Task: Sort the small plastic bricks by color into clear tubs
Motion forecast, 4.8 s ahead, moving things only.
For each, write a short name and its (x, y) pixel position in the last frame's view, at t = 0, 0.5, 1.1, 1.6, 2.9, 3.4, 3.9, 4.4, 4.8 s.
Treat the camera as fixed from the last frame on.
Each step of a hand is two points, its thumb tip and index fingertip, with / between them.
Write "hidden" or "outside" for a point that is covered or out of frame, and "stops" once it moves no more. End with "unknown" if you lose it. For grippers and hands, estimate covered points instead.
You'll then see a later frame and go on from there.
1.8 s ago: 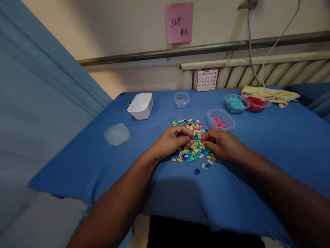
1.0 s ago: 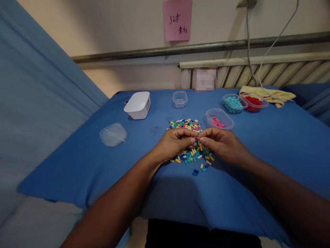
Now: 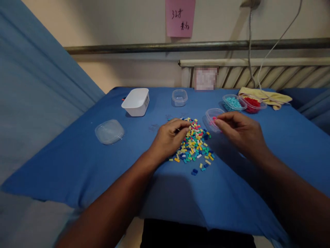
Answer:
small pink brick: hidden hidden hidden hidden (197, 137) (199, 134) (198, 137) (199, 137) (201, 130)
left hand: (191, 131)/(194, 127) (183, 142)/(187, 141) (180, 142)/(184, 143) (183, 142)/(184, 144) (200, 139)/(197, 136) (199, 138)/(202, 134) (199, 137)/(197, 136) (199, 138)/(200, 138) (200, 136)/(203, 125)
right hand: (215, 122)/(215, 121) (192, 140)/(188, 141) (200, 141)/(197, 141) (197, 143)/(194, 143) (196, 139)/(196, 139) (198, 135)/(199, 136) (196, 138)/(197, 139) (198, 138)/(199, 139) (203, 131)/(201, 130)

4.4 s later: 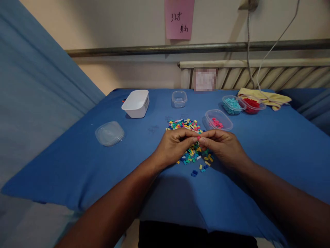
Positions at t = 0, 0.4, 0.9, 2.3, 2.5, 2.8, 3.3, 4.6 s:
small pink brick: (199, 138) (202, 131) hidden hidden hidden hidden hidden hidden
left hand: (199, 139)/(200, 139) (200, 137)/(203, 126) (174, 126)/(177, 122) (179, 143)/(186, 148) (174, 139)/(181, 140) (169, 138)/(175, 139) (163, 145)/(170, 142) (162, 147)/(169, 147)
right hand: (198, 139)/(200, 140) (203, 132)/(201, 131) (221, 125)/(217, 122) (198, 143)/(191, 144) (197, 147)/(193, 152) (203, 145)/(196, 146) (228, 121)/(222, 119) (191, 151)/(188, 152)

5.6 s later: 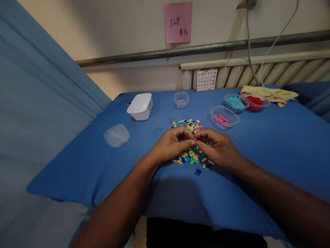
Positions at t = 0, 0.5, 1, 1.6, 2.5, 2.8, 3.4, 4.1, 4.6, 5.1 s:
small pink brick: (195, 140) (205, 131) hidden hidden hidden hidden hidden hidden hidden hidden
small pink brick: hidden hidden hidden hidden (193, 145) (209, 130) (213, 123) hidden hidden hidden
left hand: (197, 143)/(192, 141) (184, 129)/(180, 131) unknown
right hand: (196, 142)/(193, 141) (209, 133)/(205, 132) (228, 119)/(222, 116) (212, 139)/(205, 139) (196, 149)/(189, 148) (214, 132)/(209, 131) (215, 129)/(208, 126) (197, 146)/(184, 141) (196, 143)/(190, 141) (195, 140)/(191, 142)

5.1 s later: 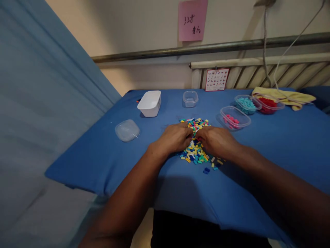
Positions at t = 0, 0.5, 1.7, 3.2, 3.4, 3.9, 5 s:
small pink brick: (198, 139) (197, 139) (237, 110) hidden hidden hidden hidden
left hand: (190, 137)/(190, 138) (188, 135)/(189, 136) (202, 130)/(198, 133) (183, 128)/(188, 127) (186, 133)/(191, 135) (195, 136)/(200, 135) (189, 135)/(190, 136)
right hand: (203, 138)/(199, 140) (201, 139)/(197, 139) (238, 113)/(234, 110) (209, 135)/(200, 132) (207, 140)/(197, 140) (212, 136)/(208, 136) (216, 139)/(214, 140)

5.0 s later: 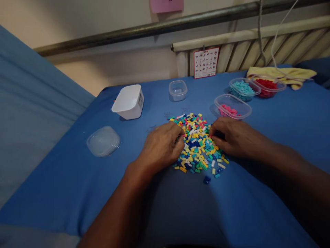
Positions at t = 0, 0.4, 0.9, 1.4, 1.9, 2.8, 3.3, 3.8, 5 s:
small pink brick: hidden (187, 139) (191, 142) (201, 142) (201, 140) hidden hidden hidden hidden
small pink brick: hidden hidden hidden hidden hidden hidden hidden (193, 141) (228, 112)
left hand: (182, 139)/(183, 139) (185, 142)/(186, 142) (189, 145)/(190, 144) (200, 145)/(201, 146) (198, 141)/(200, 143) (172, 135)/(177, 137) (170, 135)/(172, 138) (193, 140)/(193, 136) (164, 130)/(169, 129)
right hand: (214, 139)/(211, 140) (211, 139)/(208, 141) (213, 139)/(208, 141) (208, 141)/(203, 139) (201, 143)/(200, 138) (238, 108)/(232, 107) (205, 141)/(200, 142) (199, 145)/(192, 139) (233, 116)/(225, 115)

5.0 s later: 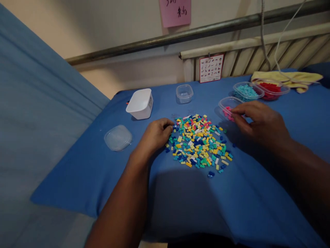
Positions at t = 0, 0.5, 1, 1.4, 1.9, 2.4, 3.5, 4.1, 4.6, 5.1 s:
small pink brick: hidden (179, 129) (191, 129) hidden hidden hidden hidden hidden hidden hidden
left hand: (171, 128)/(175, 127) (180, 129)/(181, 125) (195, 131)/(195, 126) (174, 123)/(179, 120) (178, 126)/(180, 125) (188, 130)/(190, 128) (201, 137)/(202, 125) (214, 154)/(217, 143) (216, 156)/(218, 144) unknown
right hand: (236, 115)/(229, 115) (214, 134)/(208, 132) (212, 131)/(207, 131) (202, 144)/(198, 144) (205, 140)/(198, 140) (207, 134)/(202, 132) (214, 128)/(203, 123) (213, 128)/(207, 127) (218, 129)/(212, 127) (216, 130)/(213, 129)

